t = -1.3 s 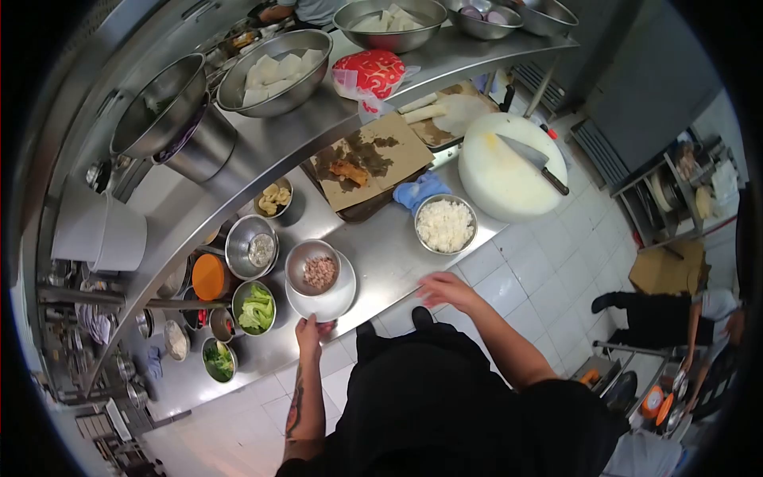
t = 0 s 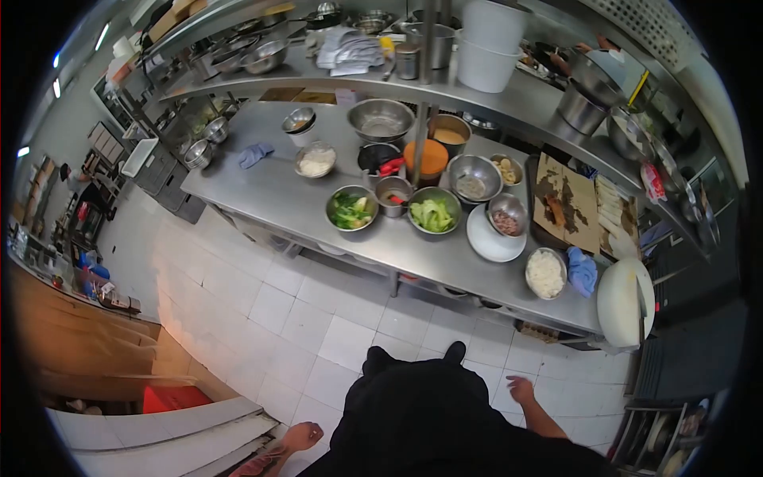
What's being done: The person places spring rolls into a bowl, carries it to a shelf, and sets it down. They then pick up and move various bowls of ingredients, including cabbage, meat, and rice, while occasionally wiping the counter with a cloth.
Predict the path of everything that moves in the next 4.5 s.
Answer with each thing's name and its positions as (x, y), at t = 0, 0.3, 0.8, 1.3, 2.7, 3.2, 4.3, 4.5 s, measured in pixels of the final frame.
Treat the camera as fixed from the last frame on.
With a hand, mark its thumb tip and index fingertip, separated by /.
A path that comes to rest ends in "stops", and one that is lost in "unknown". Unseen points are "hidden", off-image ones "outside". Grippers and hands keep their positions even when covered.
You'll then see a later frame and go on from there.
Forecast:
steel bowl of rice: (316, 161) (316, 161) (316, 161) (318, 162) (454, 262) (467, 271) stops
steel mixing bowl with white sauce: (473, 179) (473, 179) (473, 179) (473, 179) (473, 179) (476, 179) (331, 196) (303, 176)
small steel bowl of orange food stacked on a white tub: (299, 124) (299, 124) (299, 124) (299, 124) (295, 171) (295, 171) (295, 153) (260, 141)
left hand: (318, 430)/(318, 429) (205, 363)/(203, 361) (255, 320)/(257, 316) (232, 248)/(235, 244) (285, 178)/(288, 184) (282, 180)/(288, 185) (282, 155)/(285, 159) (251, 140)/(252, 143)
right hand: (507, 389)/(509, 383) (469, 412)/(462, 409) (337, 275)/(331, 273) (327, 165)/(337, 166) (452, 279)/(455, 285) (472, 191)/(471, 203) (355, 206)/(370, 208) (314, 190)/(321, 197)

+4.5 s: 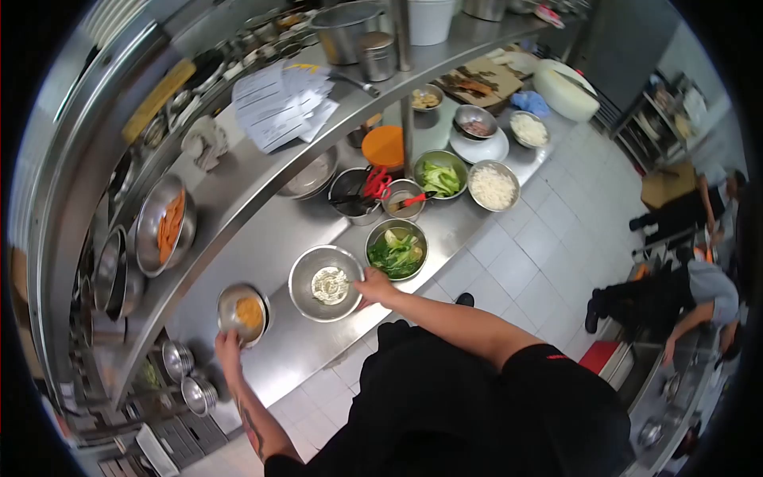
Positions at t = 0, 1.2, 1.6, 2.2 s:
steel bowl of rice: (492, 186) (484, 198) (496, 200) (466, 219)
steel mixing bowl with white sauce: (327, 283) (313, 270) stops
small steel bowl of orange food stacked on a white tub: (243, 314) (419, 118) stops
left hand: (233, 325)/(237, 325) (419, 126)/(417, 134) (454, 196)/(459, 206) (474, 249)/(469, 231)
right hand: (354, 279)/(359, 275) (513, 195)/(515, 200) (523, 192)/(524, 198) (487, 224)/(485, 227)

